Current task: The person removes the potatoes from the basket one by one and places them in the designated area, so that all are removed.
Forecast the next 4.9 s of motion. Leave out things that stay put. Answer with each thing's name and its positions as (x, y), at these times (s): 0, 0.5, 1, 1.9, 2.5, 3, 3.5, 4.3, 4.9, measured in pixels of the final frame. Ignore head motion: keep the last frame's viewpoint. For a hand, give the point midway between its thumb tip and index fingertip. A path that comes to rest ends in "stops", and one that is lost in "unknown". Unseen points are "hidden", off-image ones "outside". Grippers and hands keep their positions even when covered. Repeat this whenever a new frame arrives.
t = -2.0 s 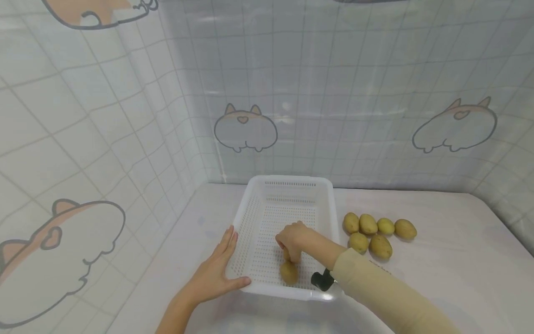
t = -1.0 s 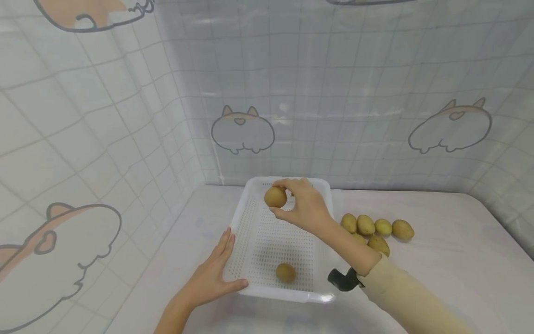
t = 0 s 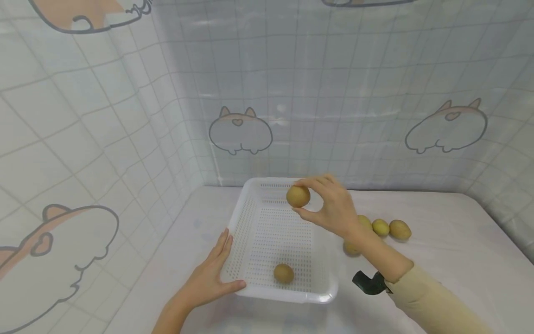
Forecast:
yellow-brown potato: (298, 196) (317, 196) (333, 195) (364, 199) (387, 202) (397, 209) (402, 218) (398, 246) (397, 249)
right hand: (289, 198) (307, 197) (323, 196) (356, 199) (381, 205) (393, 211) (392, 221) (394, 246) (395, 248)

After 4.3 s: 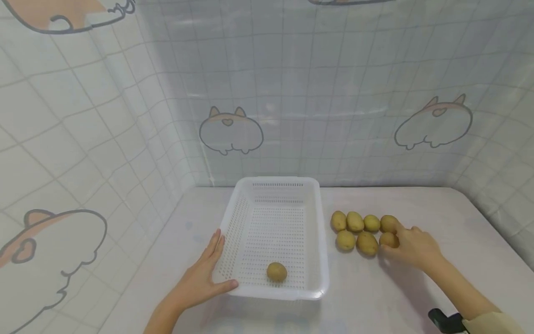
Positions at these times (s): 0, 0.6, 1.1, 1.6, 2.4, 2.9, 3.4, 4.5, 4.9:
right hand: (384, 242) (385, 243) (363, 227) (345, 225) (308, 227) (285, 228) (269, 235) (240, 240) (238, 251)

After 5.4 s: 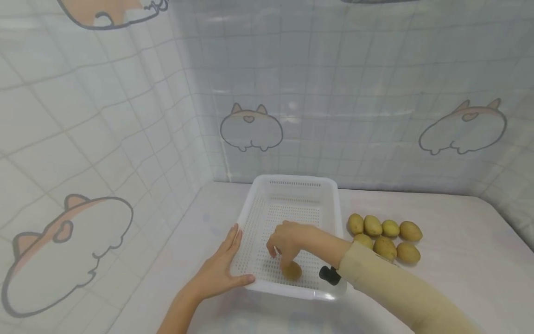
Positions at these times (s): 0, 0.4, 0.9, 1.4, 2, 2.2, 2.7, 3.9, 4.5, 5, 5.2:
yellow-brown potato: (291, 271) (290, 270) (288, 270) (273, 238) (267, 215) (270, 209) (285, 198) (333, 194) (367, 197) (380, 198) (387, 198)
right hand: (272, 268) (284, 276) (285, 276) (268, 243) (257, 219) (262, 214) (275, 202) (325, 196) (361, 200) (374, 200) (382, 200)

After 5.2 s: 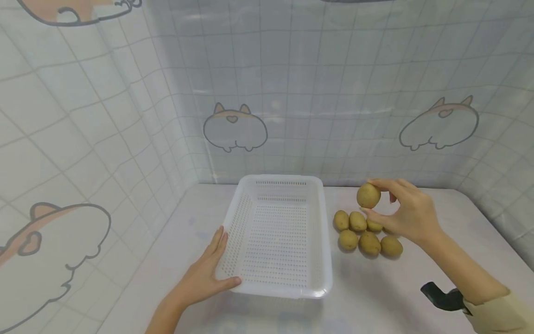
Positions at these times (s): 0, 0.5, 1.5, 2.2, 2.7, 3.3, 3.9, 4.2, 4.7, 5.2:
yellow-brown potato: (368, 196) (386, 196) (413, 201) (417, 207) (418, 216) (411, 243) (411, 245) (410, 246) hidden hidden
right hand: (364, 198) (381, 199) (410, 203) (415, 209) (412, 219) (406, 246) (404, 248) (404, 246) (387, 222) (342, 214)

